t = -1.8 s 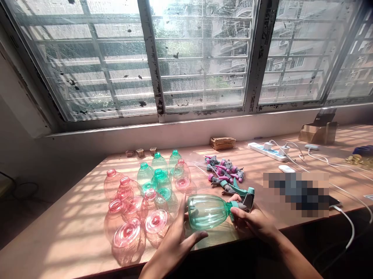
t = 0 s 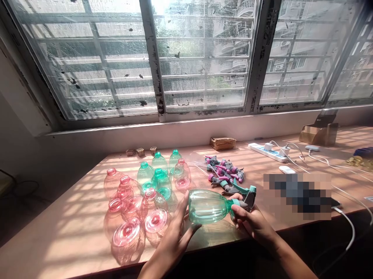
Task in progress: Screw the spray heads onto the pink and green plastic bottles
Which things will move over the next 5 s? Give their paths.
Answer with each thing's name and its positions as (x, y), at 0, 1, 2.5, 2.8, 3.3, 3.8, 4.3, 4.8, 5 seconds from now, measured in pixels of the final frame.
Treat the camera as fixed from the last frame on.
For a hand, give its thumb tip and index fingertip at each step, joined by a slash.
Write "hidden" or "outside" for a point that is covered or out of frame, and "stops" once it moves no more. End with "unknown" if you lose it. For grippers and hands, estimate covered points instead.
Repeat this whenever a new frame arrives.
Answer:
left hand: (198, 223)/(189, 193) (199, 223)/(190, 193) (193, 214)/(191, 197) (202, 227)/(189, 195) (197, 219)/(192, 195) stops

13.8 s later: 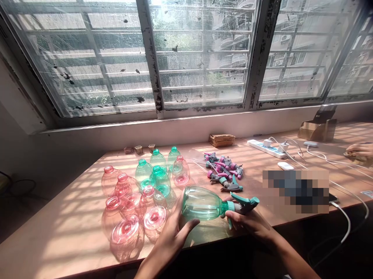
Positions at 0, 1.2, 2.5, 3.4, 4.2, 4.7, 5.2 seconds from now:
left hand: (196, 217)/(188, 189) (197, 219)/(186, 188) (198, 221)/(186, 191) (193, 213)/(189, 190) (193, 212)/(195, 196) (190, 210)/(191, 208) (191, 211)/(189, 205)

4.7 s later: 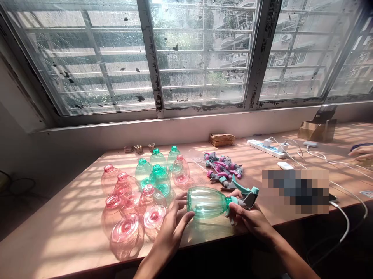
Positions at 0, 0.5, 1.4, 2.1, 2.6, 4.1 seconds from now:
green plastic bottle: (207, 202) (206, 199) (204, 200) (202, 204) (201, 208) (215, 141)
teal and grey spray head: (247, 199) (249, 199) (243, 202) (240, 208) (240, 207) (215, 124)
left hand: (190, 209)/(191, 207) (191, 210)/(188, 204) (194, 213)/(190, 197) (188, 206)/(185, 196) (196, 215)/(185, 191) unknown
right hand: (230, 203)/(229, 201) (230, 204)/(229, 202) (225, 206)/(228, 209) (221, 216)/(220, 206) (222, 214)/(219, 208) (213, 132)/(218, 132)

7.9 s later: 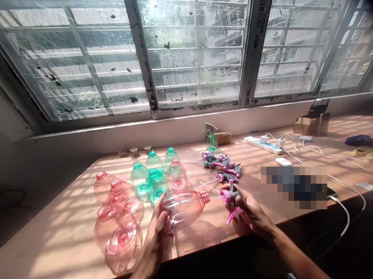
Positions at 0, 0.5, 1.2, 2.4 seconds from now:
pink plastic bottle: (183, 210) (191, 212) (194, 214) (195, 213)
pink and grey spray head: (233, 203) (229, 205) (230, 212) (230, 212)
left hand: (162, 209)/(165, 194) (171, 212)/(171, 194) (189, 228)/(174, 195) (187, 229)/(175, 195)
right hand: (232, 194)/(223, 191) (219, 206)/(221, 197) (219, 209)/(220, 205) (218, 208)/(220, 205)

